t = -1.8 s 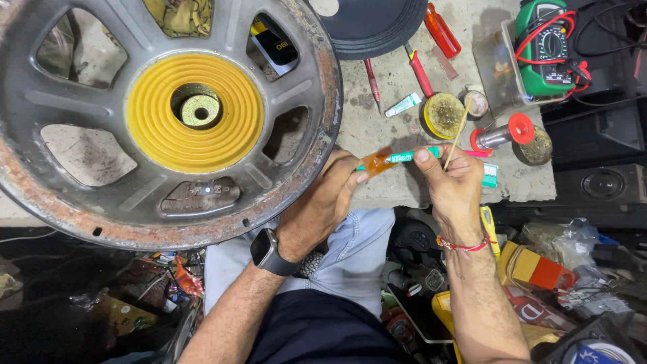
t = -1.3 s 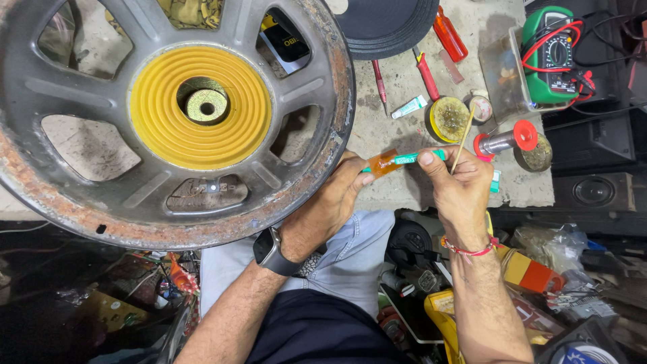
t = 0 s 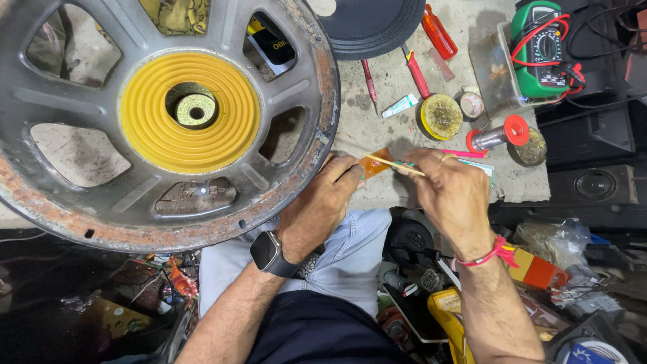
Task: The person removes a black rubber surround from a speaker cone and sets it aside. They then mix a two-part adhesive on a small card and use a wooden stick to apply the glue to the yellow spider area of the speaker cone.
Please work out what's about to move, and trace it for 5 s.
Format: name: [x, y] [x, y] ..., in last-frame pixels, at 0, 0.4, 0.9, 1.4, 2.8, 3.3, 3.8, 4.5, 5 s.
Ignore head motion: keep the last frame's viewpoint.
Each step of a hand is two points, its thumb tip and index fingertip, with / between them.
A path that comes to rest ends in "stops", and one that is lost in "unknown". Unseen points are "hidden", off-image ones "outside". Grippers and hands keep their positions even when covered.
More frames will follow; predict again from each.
green adhesive tube: [404, 165] [414, 169] [400, 184] [405, 179] [450, 87] [462, 102] stops
thin wooden stick: [406, 168] [481, 163] [460, 199] [477, 187] [482, 79] [412, 182] [415, 185] [392, 186] [394, 182]
left hand: [358, 186]/[361, 168] [366, 183]/[364, 167] [374, 193]/[377, 175] [385, 197]/[373, 148] [358, 196]/[340, 147] [357, 191]/[347, 152] [358, 194]/[345, 150] [358, 195]/[350, 154] [357, 194]/[351, 154]
right hand: [408, 167]/[412, 156] [430, 175]/[426, 168] [407, 189]/[410, 179] [421, 186]/[424, 177] [477, 103]/[481, 99] [417, 194]/[417, 186] [417, 196]/[417, 185] [411, 206]/[401, 185] [412, 199]/[403, 181]

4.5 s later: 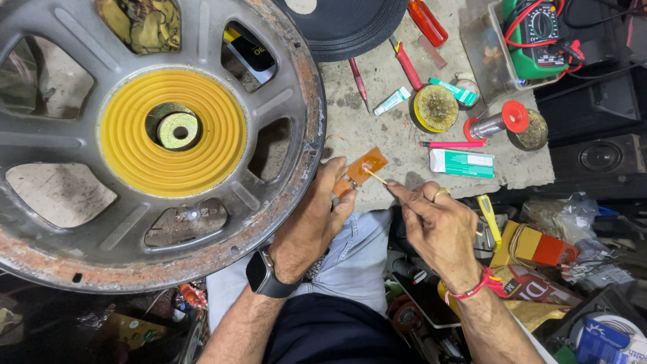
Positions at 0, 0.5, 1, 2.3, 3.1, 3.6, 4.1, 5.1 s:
thin wooden stick: [389, 185] [391, 181] [394, 176] [387, 189] [393, 184] [396, 183] [404, 178] [391, 183]

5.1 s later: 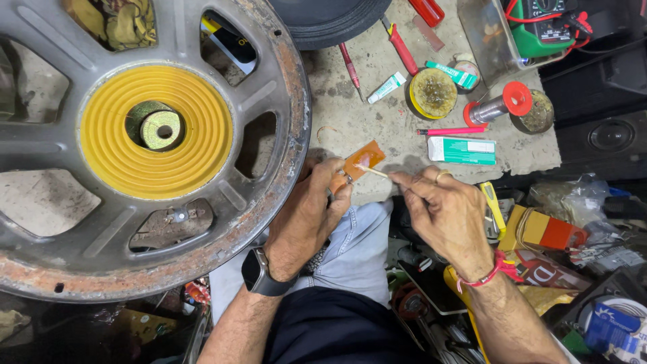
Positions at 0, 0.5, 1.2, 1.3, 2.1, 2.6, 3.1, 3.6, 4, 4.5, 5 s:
thin wooden stick: [387, 176] [393, 171] [400, 172] [391, 173] [388, 176] [385, 173] [387, 172] [391, 180] [393, 175] [382, 181] [383, 183]
small orange mixing card: [359, 164] [358, 167] [358, 169] [358, 168] [357, 167] [357, 167] [356, 168] [353, 176] stops
right hand: [407, 187]/[396, 171] [408, 193]/[398, 172] [409, 192]/[400, 172] [405, 194]/[395, 174] [403, 194]/[394, 176] [402, 196]/[389, 176] [404, 197]/[389, 174] [406, 202]/[390, 182] [411, 186]/[399, 171] [404, 198]/[388, 182] [404, 199]/[391, 181]

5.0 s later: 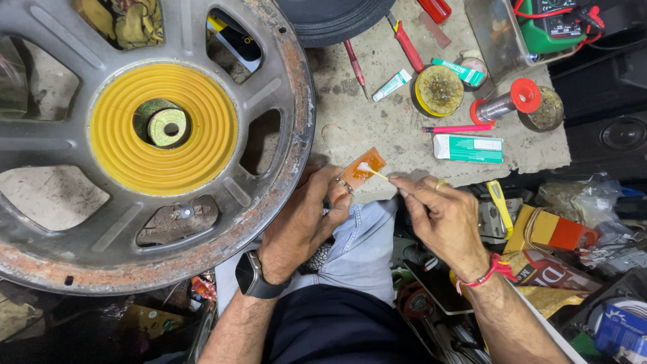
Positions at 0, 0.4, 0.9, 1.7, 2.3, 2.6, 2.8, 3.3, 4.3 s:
thin wooden stick: [388, 179] [372, 176] [400, 175] [393, 173] [385, 182] [394, 176] [390, 180] [388, 185] [396, 180]
small orange mixing card: [359, 172] [330, 169] [348, 172] stops
left hand: [350, 199]/[338, 167] [322, 201]/[315, 168] [340, 204]/[323, 160] [342, 203]/[330, 165] [344, 201]/[331, 162] [345, 202]/[331, 163] [345, 200]/[332, 164] [344, 199]/[332, 166] [343, 202]/[332, 173]
right hand: [410, 195]/[397, 177] [386, 192]/[384, 179] [408, 194]/[404, 182] [401, 183]/[399, 171] [393, 192]/[390, 180] [399, 187]/[397, 176] stops

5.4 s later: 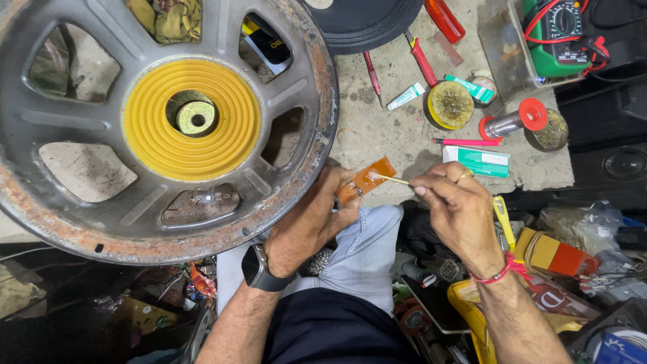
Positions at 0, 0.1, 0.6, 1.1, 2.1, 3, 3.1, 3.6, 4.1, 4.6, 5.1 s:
thin wooden stick: [408, 183] [413, 178] [405, 187] [412, 186] [414, 188] [408, 190] [416, 186] [410, 190] [406, 200] [417, 190] [436, 183]
left hand: [358, 210]/[348, 176] [358, 212]/[348, 177] [358, 209]/[347, 175] [358, 208]/[346, 177] [356, 212]/[348, 179] [357, 208]/[346, 176] [357, 210]/[346, 177] [357, 207]/[347, 181] [356, 206]/[346, 179] [359, 204]/[348, 170] [375, 204]/[351, 149]
right hand: [418, 187]/[415, 177] [418, 184]/[414, 175] [414, 188]/[410, 180] [415, 188]/[412, 180] [421, 193]/[416, 189] [415, 195]/[414, 187] [418, 195]/[417, 187] [417, 196]/[417, 188] [408, 202]/[409, 196] [422, 195]/[421, 186] [444, 195]/[444, 185]

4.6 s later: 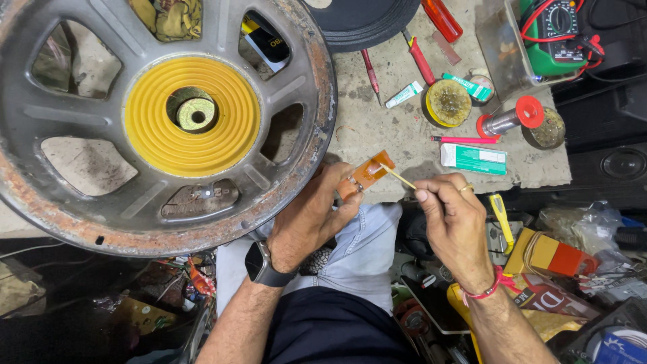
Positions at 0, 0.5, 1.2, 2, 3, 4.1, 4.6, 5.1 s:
thin wooden stick: [416, 188] [434, 181] [429, 101] [58, 185] [111, 184] [112, 186] [122, 188] [126, 177]
left hand: [358, 201]/[348, 166] [373, 201]/[351, 145] [259, 283]/[229, 264] [206, 268]/[187, 250] [207, 265]/[194, 249] [203, 263]/[195, 250] stops
right hand: [420, 192]/[419, 184] [441, 193]/[441, 184] [496, 156]/[474, 140] [57, 181]/[17, 174] [113, 181]/[71, 174] [116, 176]/[70, 180] [126, 182]/[84, 183] [130, 172]/[87, 176]

